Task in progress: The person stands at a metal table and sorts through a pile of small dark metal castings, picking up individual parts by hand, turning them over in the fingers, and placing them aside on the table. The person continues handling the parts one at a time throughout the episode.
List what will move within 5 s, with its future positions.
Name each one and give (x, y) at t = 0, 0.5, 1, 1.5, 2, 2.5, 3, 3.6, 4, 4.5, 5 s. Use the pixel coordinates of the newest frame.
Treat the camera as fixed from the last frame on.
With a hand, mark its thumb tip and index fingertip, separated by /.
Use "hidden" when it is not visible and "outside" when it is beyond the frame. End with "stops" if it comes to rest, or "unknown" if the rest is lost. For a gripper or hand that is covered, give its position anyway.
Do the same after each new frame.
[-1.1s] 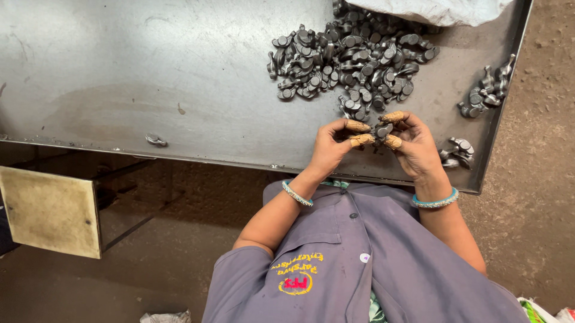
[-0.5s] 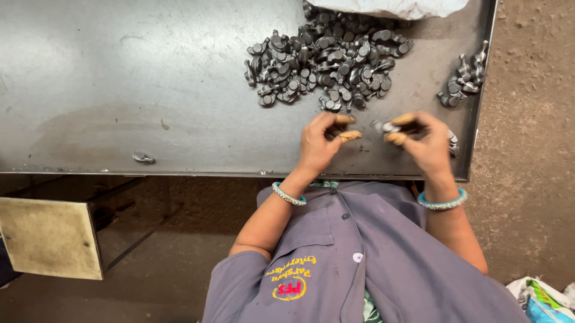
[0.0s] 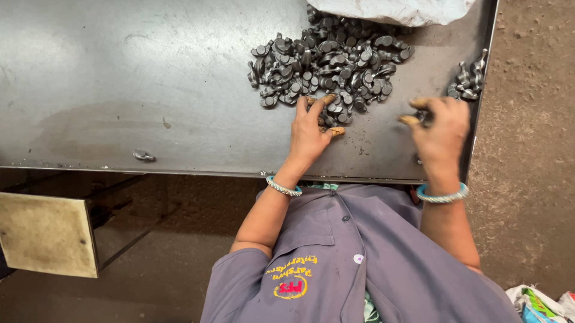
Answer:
handful of dark metal castings: hidden (391, 106) (377, 130) (371, 94) (379, 121) (386, 126) (375, 134) (363, 131) (368, 133) (378, 131) (376, 90)
left hand: (335, 130)/(328, 97) (332, 129)/(326, 102) (337, 130)/(328, 104) (335, 134)/(325, 110) (334, 132)/(326, 109) (337, 129)/(327, 111) (320, 119)/(323, 109) (318, 122)/(321, 111) (326, 123)/(329, 112) (328, 128)/(328, 116) (329, 116)/(328, 108)
right hand: (401, 119)/(416, 105) (391, 114)/(400, 103) (385, 134)/(382, 121) (365, 101)/(370, 84) (367, 135)/(384, 112) (395, 121)/(399, 105) (372, 130)/(373, 115) (362, 136)/(363, 121) (366, 136)/(376, 124) (385, 123)/(376, 119) (378, 105)/(385, 85)

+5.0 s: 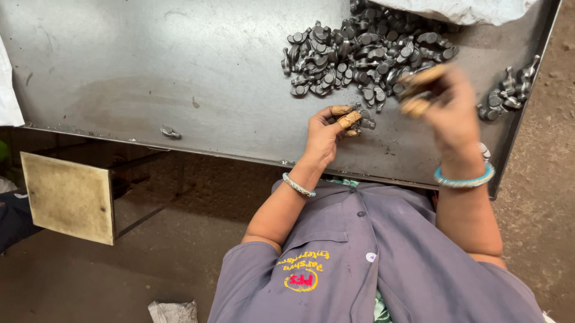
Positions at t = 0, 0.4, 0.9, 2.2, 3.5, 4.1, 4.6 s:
handful of dark metal castings: (410, 90) (385, 124) (403, 132) (401, 135) (389, 131) (381, 99) (389, 133)
small dark metal casting: (354, 120) (364, 129) (347, 125) hidden hidden hidden hidden
left hand: (355, 112)/(355, 105) (365, 117)/(370, 113) (358, 112)/(359, 112) (362, 116)/(364, 96) (376, 116)/(383, 102) (366, 79)/(379, 48) (367, 81)/(379, 53)
right hand: (409, 106)/(420, 85) (390, 125)/(390, 111) (396, 117)/(403, 112) (407, 128)/(398, 120) (395, 127)/(394, 115) (386, 108)/(378, 91) (387, 143)/(391, 127)

